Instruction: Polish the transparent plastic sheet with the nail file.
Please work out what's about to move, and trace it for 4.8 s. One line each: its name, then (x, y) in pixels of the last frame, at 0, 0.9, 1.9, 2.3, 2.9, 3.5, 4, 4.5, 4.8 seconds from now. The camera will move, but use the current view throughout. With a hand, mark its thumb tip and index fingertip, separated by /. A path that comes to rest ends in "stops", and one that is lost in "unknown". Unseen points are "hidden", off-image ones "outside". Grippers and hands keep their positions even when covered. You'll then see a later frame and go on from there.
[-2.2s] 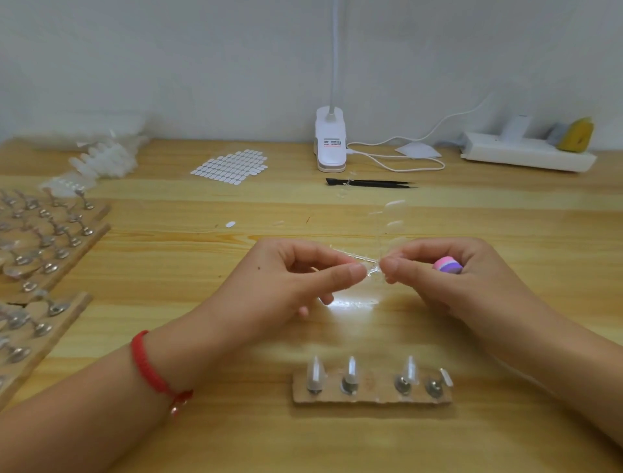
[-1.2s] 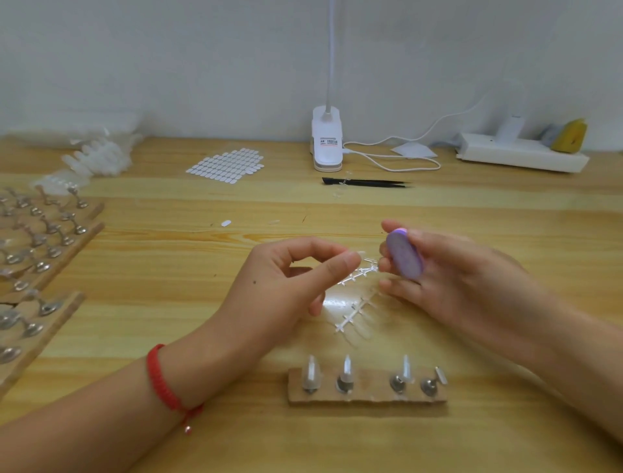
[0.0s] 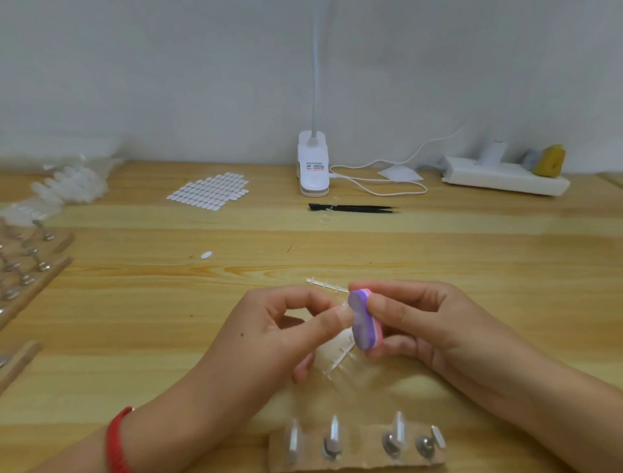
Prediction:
purple and pink nail buffer: (364, 319) (369, 330) (374, 327) (365, 318) (364, 305) (361, 298) (365, 295) stops
clear plastic nail tip: (350, 311) (350, 310) (352, 313) (364, 329) (356, 313) (345, 300) stops
left hand: (366, 319)/(348, 331) (358, 314)/(345, 328) (354, 313)/(343, 329) (362, 321)/(348, 337) (367, 314)/(348, 324) (349, 294)/(345, 317) stops
right hand: (375, 304)/(341, 289) (361, 307)/(334, 301) (370, 308)/(336, 302) (364, 300)/(334, 294) (378, 295)/(347, 282) (377, 309)/(362, 285) (382, 312)/(372, 283) (379, 314)/(373, 287) (377, 315)/(376, 286)

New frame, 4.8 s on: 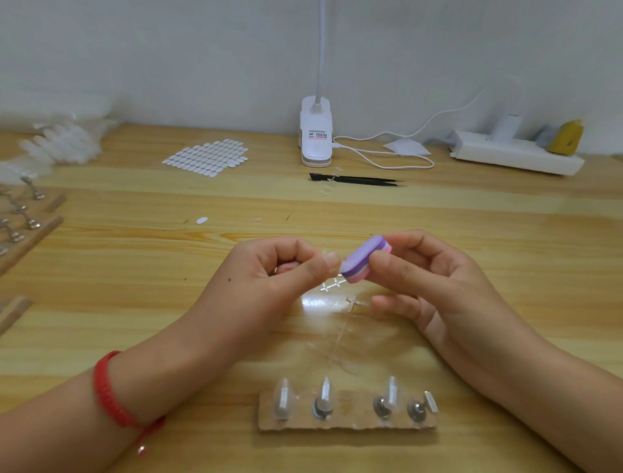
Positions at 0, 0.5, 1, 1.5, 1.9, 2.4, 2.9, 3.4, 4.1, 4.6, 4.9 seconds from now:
purple and pink nail buffer: (364, 258) (369, 258) (365, 266) (363, 266) (355, 293) (351, 281) (341, 295) (357, 333) (329, 269) (333, 271) (335, 276)
clear plastic nail tip: (340, 259) (347, 267) (360, 283) (346, 260) (334, 253) (343, 258) (342, 260) (335, 250) (324, 237) (325, 243) (321, 243)
left hand: (345, 258)/(340, 285) (364, 264)/(350, 284) (372, 270)/(354, 297) (346, 262)/(336, 275) (347, 257)/(329, 271) (350, 262)/(343, 280) (348, 259)/(342, 275) (350, 261)/(346, 274) (326, 233)/(331, 242) (325, 238)/(332, 252) (327, 242)/(334, 256)
right hand: (375, 280)/(375, 251) (368, 271)/(369, 246) (371, 262)/(347, 240) (371, 262)/(350, 245) (351, 287)/(342, 264) (346, 298)/(356, 272) (348, 314)/(359, 280) (363, 330)/(253, 281) (333, 272)/(316, 232) (344, 276)/(332, 238) (329, 269)/(322, 238)

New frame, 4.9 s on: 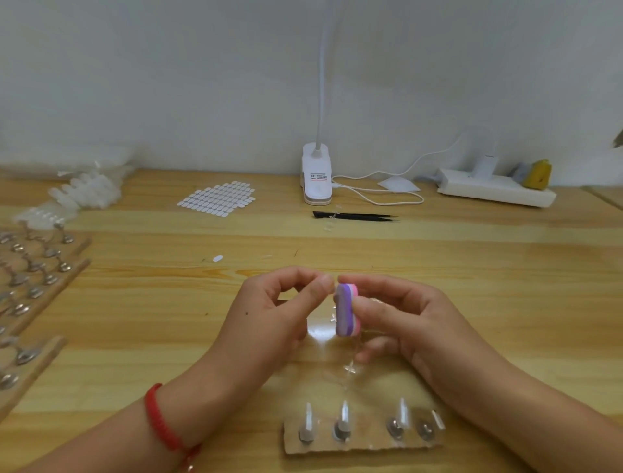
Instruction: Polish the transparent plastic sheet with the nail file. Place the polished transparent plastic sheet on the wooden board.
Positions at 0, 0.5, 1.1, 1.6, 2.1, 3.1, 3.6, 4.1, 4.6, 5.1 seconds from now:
purple and pink nail buffer: (347, 309) (356, 305) (359, 313) (348, 305) (352, 290) (410, 294) (374, 289) (367, 316) (403, 287) (427, 296)
clear plastic nail tip: (333, 280) (345, 290) (344, 291) (322, 270) (334, 285) (351, 296) (341, 295) (344, 309) (350, 297) (351, 296)
left hand: (339, 279)/(343, 290) (346, 287)/(347, 298) (348, 290)/(346, 309) (325, 266)/(332, 276) (337, 279)/(341, 291) (357, 305)/(356, 306) (338, 292)/(342, 307) (358, 312)/(348, 330) (354, 299)/(351, 308) (353, 304)/(351, 309)
right hand: (341, 303)/(333, 275) (360, 298)/(334, 280) (349, 306)/(328, 294) (358, 305)/(346, 288) (367, 303)/(363, 278) (359, 303)/(350, 304) (376, 288)/(367, 228) (362, 307)/(340, 283) (390, 268)/(365, 265) (350, 308)/(349, 280)

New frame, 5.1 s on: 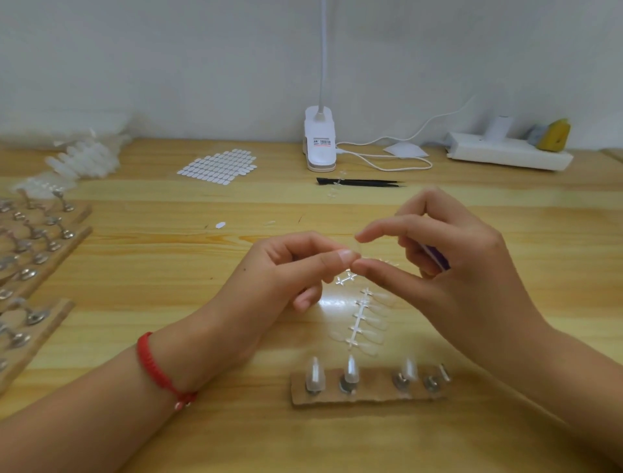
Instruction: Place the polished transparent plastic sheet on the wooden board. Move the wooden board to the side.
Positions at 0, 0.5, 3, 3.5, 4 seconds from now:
purple and pink nail buffer: (435, 256) (528, 311) (431, 306) (431, 306) hidden
clear plastic nail tip: (357, 254) (445, 354) (469, 387) hidden hidden
wooden board with metal nail stands: (370, 385) (370, 385) (388, 394) outside outside
left hand: (359, 261)/(358, 267) (345, 253)/(361, 248) (342, 272)/(341, 245) unknown
right hand: (356, 265)/(355, 238) (460, 400)/(440, 355) (480, 416)/(466, 377) outside outside

